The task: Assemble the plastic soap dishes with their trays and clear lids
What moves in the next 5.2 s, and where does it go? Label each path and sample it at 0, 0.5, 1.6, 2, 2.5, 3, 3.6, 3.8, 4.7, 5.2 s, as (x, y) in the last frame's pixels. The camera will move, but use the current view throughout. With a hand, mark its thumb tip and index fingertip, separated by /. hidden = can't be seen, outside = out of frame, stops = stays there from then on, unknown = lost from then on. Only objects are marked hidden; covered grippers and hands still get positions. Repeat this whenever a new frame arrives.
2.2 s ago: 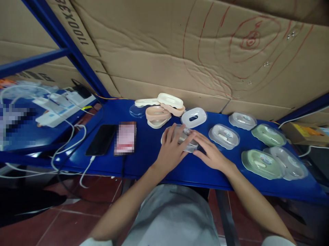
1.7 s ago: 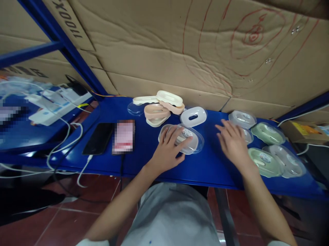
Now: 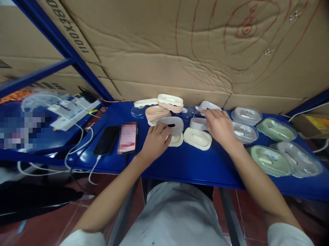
clear lid with sticker: (202, 126) (206, 124) (206, 124) (206, 124) (205, 123) (175, 157) (171, 158) (168, 156) (188, 141) (250, 110)
gray slotted tray: (170, 126) (169, 125) (169, 130) (170, 159) (171, 163) (173, 161) (171, 162) (168, 159) (188, 144) (250, 112)
gray slotted tray: (200, 124) (211, 140) (207, 145) stops
cream soap dish base: (197, 138) (195, 145) (170, 162) hidden hidden hidden hidden hidden hidden hidden
left hand: (170, 134)/(172, 132) (192, 161)/(196, 152) (164, 172)/(164, 160) (165, 173)/(167, 167) (165, 175)/(168, 168) (167, 172)/(167, 156) (168, 172)/(171, 161) (168, 171)/(168, 156) (167, 170)/(163, 149) (166, 167)/(168, 155)
right hand: (207, 118)/(200, 113) (209, 130)/(203, 128) (177, 143)/(173, 138) (181, 176)/(174, 172) (205, 129)/(204, 129) (180, 136)/(179, 141) (175, 157)/(167, 149) (173, 167)/(164, 146) (195, 154)/(189, 131) (250, 116)/(255, 102)

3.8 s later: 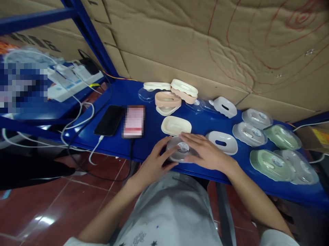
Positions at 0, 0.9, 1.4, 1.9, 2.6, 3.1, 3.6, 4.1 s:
clear lid with sticker: (182, 148) (206, 135) (263, 114) (268, 114) stops
gray slotted tray: (182, 151) (204, 139) (262, 116) (267, 116) stops
gray slotted tray: (222, 143) (222, 143) (222, 143) (223, 143) (191, 143) (191, 144) (190, 143) (189, 146)
gray slotted tray: (225, 107) (225, 107) (225, 107) (225, 107) (225, 107) (226, 106) (228, 120) (228, 120)
clear lid with sticker: (208, 105) (208, 105) (208, 105) (208, 105) (208, 105) (208, 105) (201, 112) (200, 127)
left hand: (175, 162)/(179, 147) (175, 161)/(175, 139) (174, 158)/(178, 146) (176, 144)/(181, 135) (181, 155)/(187, 147) (180, 155)/(185, 149) (180, 155)/(185, 149) (180, 156)/(183, 150)
right hand: (183, 159)/(176, 137) (206, 149)/(205, 126) (261, 120)/(270, 107) (222, 158)/(217, 145) (193, 159)/(184, 151) (217, 119)/(218, 106) (204, 123)/(204, 114) (208, 132)/(202, 125)

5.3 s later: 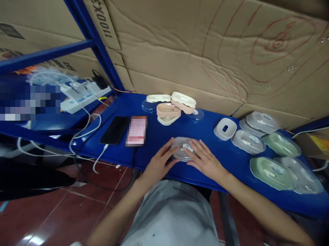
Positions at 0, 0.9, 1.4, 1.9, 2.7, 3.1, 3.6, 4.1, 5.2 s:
gray slotted tray: (184, 150) (200, 128) (221, 126) stops
gray slotted tray: (225, 128) (213, 146) (196, 143) (182, 149) (181, 147) (193, 139) (186, 141) (186, 141) (185, 144)
cream soap dish base: (168, 120) (168, 120) (168, 120) (167, 120) (198, 145) (189, 153) (189, 153) hidden hidden
peach slotted tray: (169, 111) (169, 111) (169, 111) (168, 111) (170, 123) stops
clear lid with sticker: (185, 148) (201, 126) (222, 124) stops
left hand: (177, 159)/(180, 147) (191, 138)/(199, 132) (193, 151)/(194, 143) (177, 159)/(180, 153) (172, 157)/(176, 151) (182, 149)/(187, 143) (177, 146)/(183, 141) (180, 152)/(183, 142) (181, 152)/(180, 149)
right hand: (189, 162)/(184, 148) (201, 151)/(202, 148) (208, 143)/(201, 137) (183, 125)/(174, 120) (204, 141)/(196, 137) (205, 142)/(201, 128) (193, 158)/(187, 148) (191, 158)/(187, 147) (193, 130)/(193, 120)

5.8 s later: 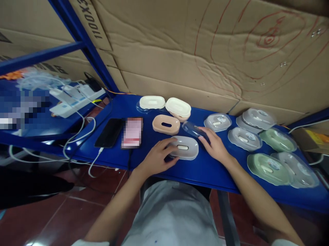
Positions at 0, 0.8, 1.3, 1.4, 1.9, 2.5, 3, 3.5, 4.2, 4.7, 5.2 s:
gray slotted tray: (183, 148) (175, 147) (182, 149) (183, 149) (181, 146) (188, 146) (210, 126) (219, 129) stops
peach slotted tray: (166, 124) (166, 124) (166, 124) (166, 124) (166, 124) (166, 124) (185, 142) (190, 139) (182, 145) (182, 144) (187, 141)
cream soap dish base: (178, 107) (178, 107) (178, 107) (178, 107) (178, 107) (178, 107) (178, 107) (182, 112) hidden hidden hidden
peach slotted tray: (180, 116) (180, 116) (180, 116) (180, 116) (180, 116) (180, 116) (180, 116) (180, 116) (180, 116) (180, 116) (190, 119)
clear lid with sticker: (194, 130) (179, 143) (182, 143) (183, 143) (184, 141) (189, 142) (211, 123) (221, 126) stops
clear lid with sticker: hidden hidden hidden hidden hidden hidden hidden hidden hidden (159, 113) (171, 119)
left hand: (177, 156)/(179, 150) (177, 154)/(177, 140) (176, 152)/(177, 139) (176, 151)/(178, 139) (176, 150)/(180, 137) (175, 148)/(177, 136) (178, 149)/(183, 145) (174, 115)/(178, 113) (175, 154)/(182, 143) (163, 120)/(169, 114) (176, 124)/(178, 114)
right hand: (200, 139)/(197, 129) (187, 157)/(179, 147) (187, 155)/(182, 145) (188, 154)/(184, 141) (190, 152)/(187, 139) (194, 147)/(191, 136) (207, 133)/(205, 123) (193, 148)/(186, 142) (185, 158)/(177, 150) (186, 155)/(177, 149) (189, 152)/(182, 146)

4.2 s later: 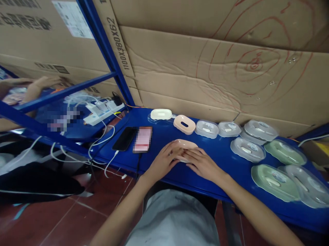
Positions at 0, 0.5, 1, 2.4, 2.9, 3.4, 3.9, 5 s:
peach slotted tray: (184, 150) (185, 149) (189, 147) (194, 159) (198, 161) (198, 161) (210, 146) (204, 136)
peach slotted tray: (184, 124) (184, 124) (192, 128) (186, 130) (186, 130) (186, 130) (183, 137) (195, 146)
cream soap dish base: (161, 114) (161, 114) (161, 114) (161, 114) (161, 114) (161, 114) (161, 114) (179, 151)
clear lid with sticker: hidden (167, 123) (177, 128) (194, 155) (199, 159) (199, 159) (211, 143) (205, 133)
left hand: (178, 159)/(185, 149) (170, 129)/(175, 124) (181, 134)/(183, 125) (189, 170)/(195, 154) (191, 172)/(198, 156) (192, 171)/(198, 155) (180, 147)/(183, 140) (179, 160)/(184, 158)
right hand: (188, 164)/(180, 156) (189, 161)/(181, 155) (191, 158)/(185, 152) (196, 175)/(193, 148) (201, 177)/(201, 161) (200, 178)/(201, 164) (219, 154)/(216, 144) (197, 155)/(193, 149)

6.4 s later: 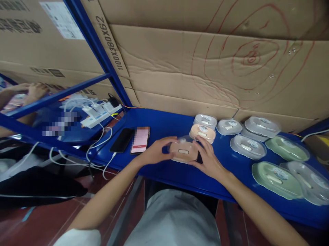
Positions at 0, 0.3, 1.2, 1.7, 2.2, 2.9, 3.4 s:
gray slotted tray: (205, 122) (205, 122) (205, 122) (205, 122) (201, 120) (199, 124) (197, 120)
peach slotted tray: (184, 151) (185, 153) (182, 144) (170, 124) (172, 129) (171, 122) (171, 122)
clear lid with sticker: (206, 120) (206, 120) (206, 120) (206, 120) (201, 118) (200, 122) (198, 118)
clear lid with sticker: (184, 146) (184, 151) (181, 142) (168, 121) (165, 114) stops
left hand: (175, 152)/(178, 141) (181, 162)/(188, 144) (175, 149)/(179, 136) (170, 126)/(168, 119) (174, 131)/(174, 128) (173, 127)/(173, 128) (174, 137)/(176, 134)
right hand: (189, 162)/(192, 142) (191, 164)/(186, 148) (196, 152)/(191, 139) (205, 124)/(201, 121) (201, 125)/(202, 117) (202, 132)/(200, 129) (206, 123)/(203, 120)

